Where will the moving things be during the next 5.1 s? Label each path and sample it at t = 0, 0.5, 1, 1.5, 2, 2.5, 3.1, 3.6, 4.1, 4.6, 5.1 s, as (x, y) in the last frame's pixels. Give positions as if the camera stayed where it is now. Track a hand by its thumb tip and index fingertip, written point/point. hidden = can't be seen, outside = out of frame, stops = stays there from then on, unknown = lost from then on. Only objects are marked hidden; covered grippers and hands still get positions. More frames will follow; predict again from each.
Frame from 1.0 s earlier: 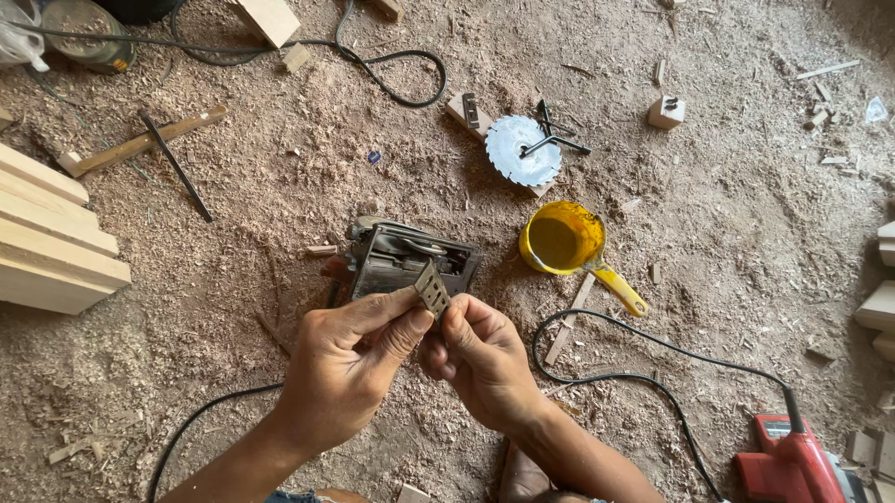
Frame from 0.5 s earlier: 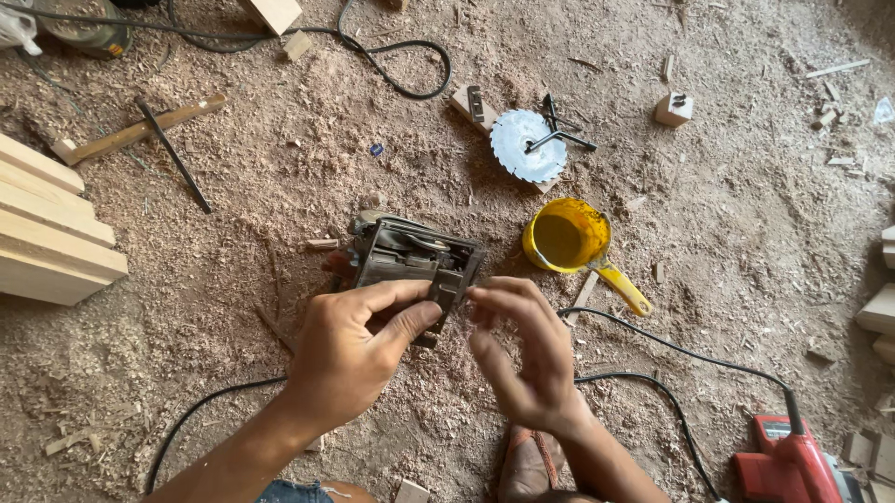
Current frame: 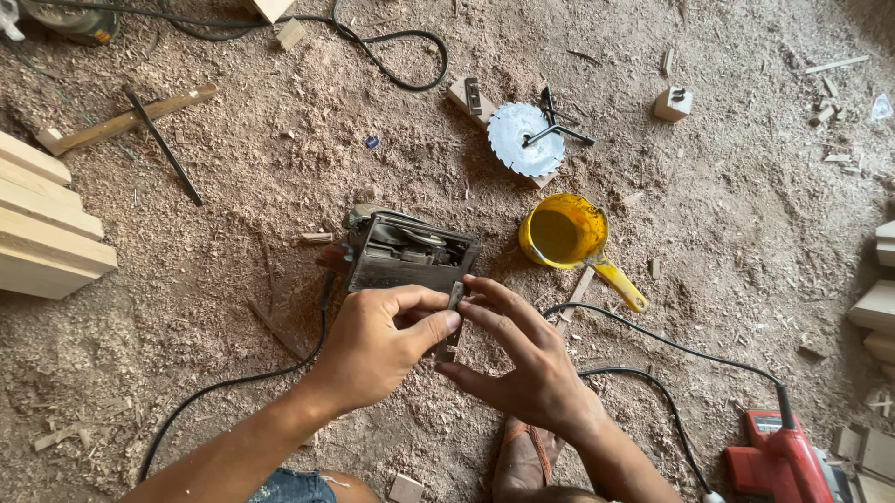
slotted metal planer blade: (452, 320) (460, 344) (463, 343) (575, 223) (556, 233) (561, 238) (561, 334) (519, 340) (492, 335) (485, 336) (484, 336)
circular saw with grey guard: (407, 257) (407, 257) (407, 257) (407, 257) (407, 257) (411, 264) (432, 282) (433, 293) (432, 299) (430, 292) (427, 292)
left hand: (449, 320)/(457, 313) (463, 339)/(465, 338) (456, 333)/(467, 338) (390, 327)/(391, 301) (312, 248)/(311, 253) (341, 264)/(348, 275) (359, 319)/(348, 271) (344, 308)/(352, 284) (358, 303)/(351, 296) stops
right hand: (440, 377)/(457, 305) (452, 393)/(467, 326) (456, 396)/(468, 323) (562, 260)/(571, 238) (566, 248)/(563, 231) (564, 260)/(562, 245) (546, 351)/(554, 333) (511, 370)/(516, 346) (483, 367)/(485, 348) (479, 365)/(480, 346) (477, 365)/(477, 347)

